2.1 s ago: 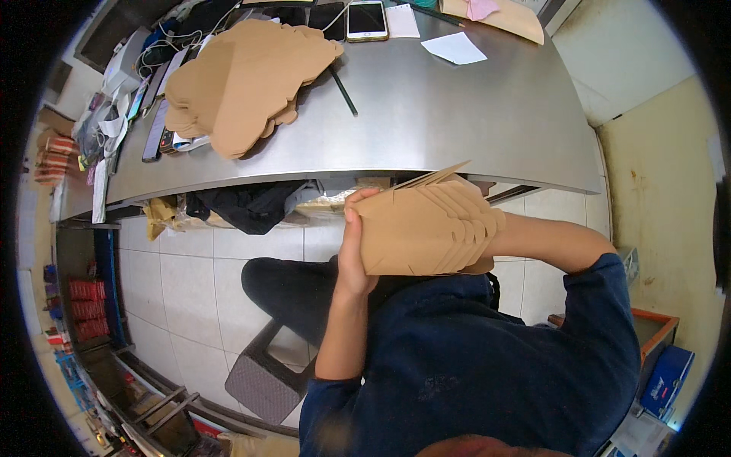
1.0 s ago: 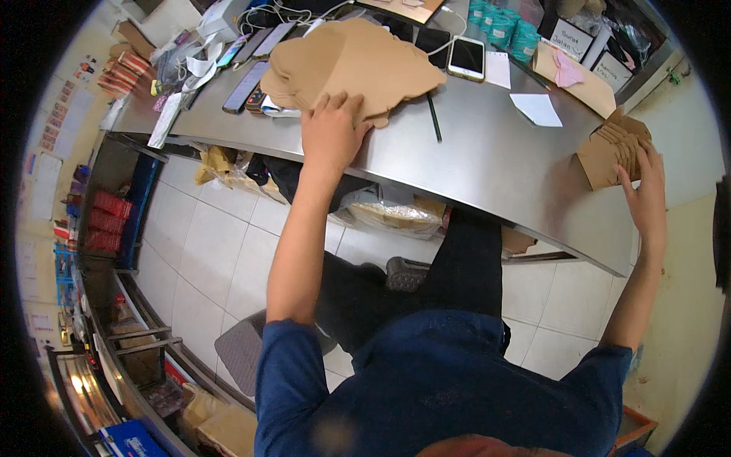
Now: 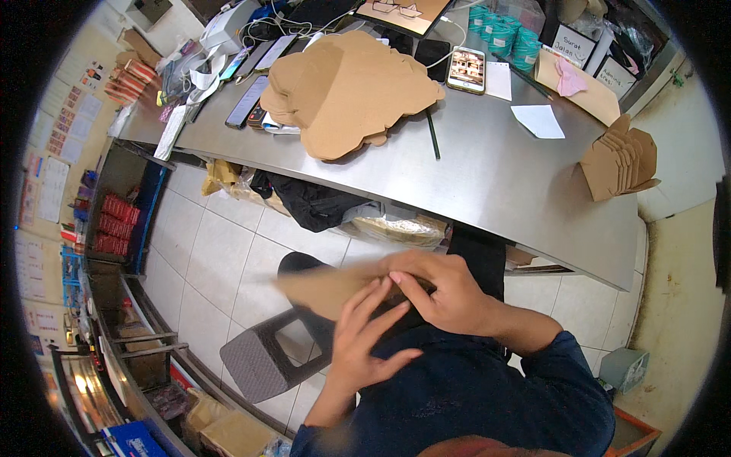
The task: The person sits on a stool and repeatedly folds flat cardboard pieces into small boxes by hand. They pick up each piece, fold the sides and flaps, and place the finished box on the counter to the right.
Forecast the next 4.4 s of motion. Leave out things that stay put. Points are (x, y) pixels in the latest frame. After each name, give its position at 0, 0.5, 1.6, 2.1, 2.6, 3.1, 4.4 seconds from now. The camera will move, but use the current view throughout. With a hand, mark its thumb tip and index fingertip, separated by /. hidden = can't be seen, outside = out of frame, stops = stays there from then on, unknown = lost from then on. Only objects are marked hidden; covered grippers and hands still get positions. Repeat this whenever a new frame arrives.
brown die-cut cardboard box blank: (339, 288) (407, 282) (368, 284) (369, 300) (339, 257) (385, 271) (364, 266)
left hand: (414, 340)/(392, 308) (384, 311)/(390, 279) (371, 281)/(346, 250) (355, 280)/(347, 268) (302, 271)/(310, 266) (382, 291)/(372, 272) (334, 268)/(327, 267)
right hand: (391, 296)/(379, 266) (411, 295)/(398, 288) (381, 278)/(370, 267) (370, 267)/(376, 231) (384, 268)/(388, 263) (385, 285)/(384, 277) (399, 273)/(401, 263)

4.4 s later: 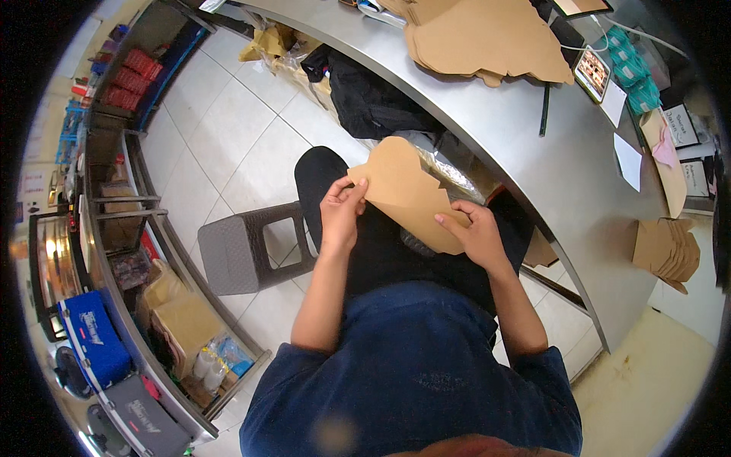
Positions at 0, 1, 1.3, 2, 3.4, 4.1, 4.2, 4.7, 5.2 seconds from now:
brown die-cut cardboard box blank: (405, 194) (407, 190) (419, 202) (399, 191) (388, 201) (402, 229) (406, 235) (406, 247) (409, 248)
left hand: (367, 181)/(359, 176) (376, 193)/(361, 175) (415, 219)/(411, 202) (370, 211)/(370, 205) (371, 209)/(391, 199) (387, 222)/(402, 212) (396, 224)/(410, 218) (405, 233)/(413, 226) (405, 234)/(417, 231)
right hand: (436, 219)/(439, 209) (433, 214)/(434, 211) (425, 213)/(427, 201) (434, 199)/(442, 167) (412, 220)/(426, 199) (417, 221)/(435, 188) (420, 217)/(431, 189) (419, 236)/(430, 226) (424, 235)/(435, 229)

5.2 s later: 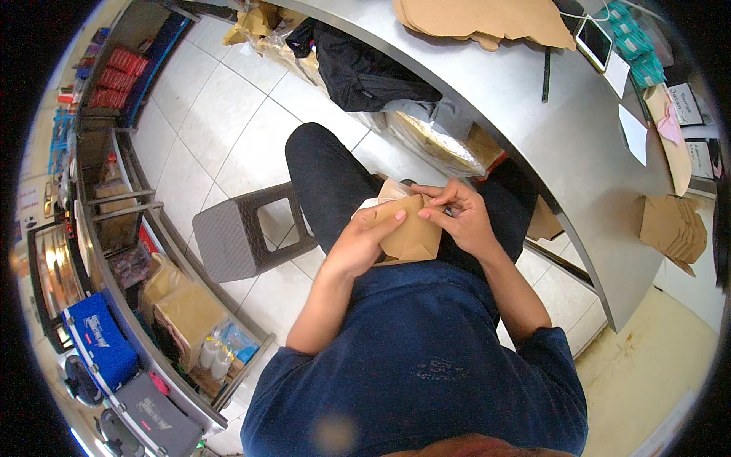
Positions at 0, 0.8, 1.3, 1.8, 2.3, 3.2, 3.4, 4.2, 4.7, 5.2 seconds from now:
brown die-cut cardboard box blank: (407, 226) (406, 217) (412, 215) (396, 179) (394, 181) (393, 204) (399, 221) (397, 229) (393, 231) (396, 238)
left hand: (401, 212)/(414, 207) (398, 247)/(426, 227) (401, 252)/(408, 223) (392, 189)/(397, 187) (380, 182)/(397, 181) (383, 201)/(394, 185) (393, 205)/(403, 193) (402, 218)/(407, 206) (396, 222)/(404, 211) (403, 233)/(412, 224)
right hand: (422, 211)/(434, 205) (424, 260)/(428, 203) (433, 204)/(438, 184) (417, 214)/(418, 212) (417, 205)/(425, 212) (410, 218)/(425, 175) (419, 207)/(424, 186) (415, 212)/(425, 200) (419, 221)/(420, 216) (420, 235)/(427, 216)

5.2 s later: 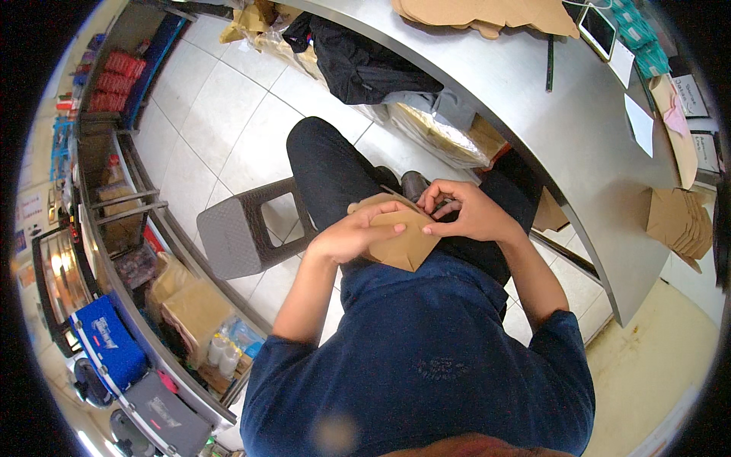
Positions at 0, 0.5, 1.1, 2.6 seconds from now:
stack of nested brown cardboard boxes: (678, 223) (678, 223) (678, 223) (643, 235)
brown die-cut cardboard box blank: (400, 232) (405, 202) (415, 160) (594, 163)
left hand: (407, 227)/(415, 217) (382, 193)/(366, 173) (409, 225)/(378, 169) (606, 163)/(601, 92)
right hand: (424, 229)/(431, 209) (425, 231)/(434, 182) (471, 227)/(489, 164) (646, 308)/(646, 267)

